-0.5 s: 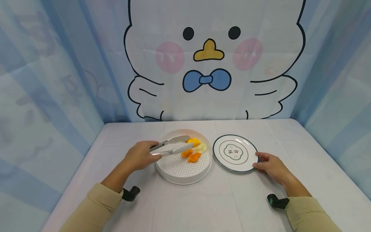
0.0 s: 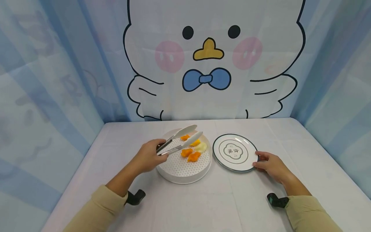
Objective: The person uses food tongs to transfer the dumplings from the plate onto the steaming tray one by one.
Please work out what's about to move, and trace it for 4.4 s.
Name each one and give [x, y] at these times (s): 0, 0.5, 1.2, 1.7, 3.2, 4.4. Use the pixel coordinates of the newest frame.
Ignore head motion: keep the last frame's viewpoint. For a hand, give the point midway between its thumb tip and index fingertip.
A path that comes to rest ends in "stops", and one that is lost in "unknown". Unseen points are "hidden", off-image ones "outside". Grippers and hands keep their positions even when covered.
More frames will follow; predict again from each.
metal food tongs: [166, 148] [190, 157] [212, 169] [219, 176] [219, 182] [219, 182]
left hand: [169, 148] [191, 157] [213, 173] [218, 178] [208, 170] [161, 146]
right hand: [254, 158] [254, 158] [254, 158] [254, 158] [256, 152] [243, 146]

